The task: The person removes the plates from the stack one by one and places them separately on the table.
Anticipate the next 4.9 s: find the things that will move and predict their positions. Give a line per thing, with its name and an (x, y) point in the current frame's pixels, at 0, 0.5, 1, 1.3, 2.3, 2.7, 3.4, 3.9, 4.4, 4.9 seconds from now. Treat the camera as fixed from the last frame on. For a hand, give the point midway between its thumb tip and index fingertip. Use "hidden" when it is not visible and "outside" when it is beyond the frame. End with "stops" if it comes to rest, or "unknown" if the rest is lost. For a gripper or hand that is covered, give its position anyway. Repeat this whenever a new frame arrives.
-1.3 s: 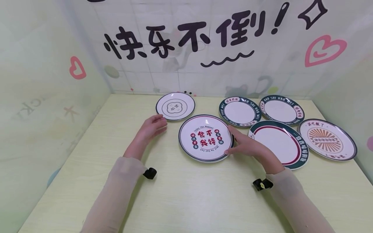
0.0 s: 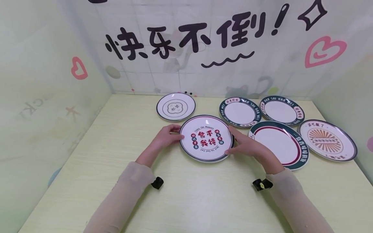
white plate with red Chinese characters: (206, 137) (205, 137) (196, 129) (183, 118) (143, 103) (134, 105) stops
left hand: (178, 132) (176, 131) (167, 124) (154, 117) (121, 114) (116, 118) (117, 118) (120, 119) (148, 121) (174, 132)

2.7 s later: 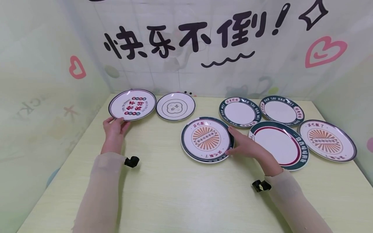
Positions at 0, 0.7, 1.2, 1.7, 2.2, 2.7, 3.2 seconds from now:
white plate with orange sunburst: (206, 138) (206, 138) (206, 138) (206, 138) (206, 138) (206, 138) (194, 134)
left hand: (115, 118) (116, 118) (120, 118) (148, 121) (174, 132) (179, 137) (171, 128)

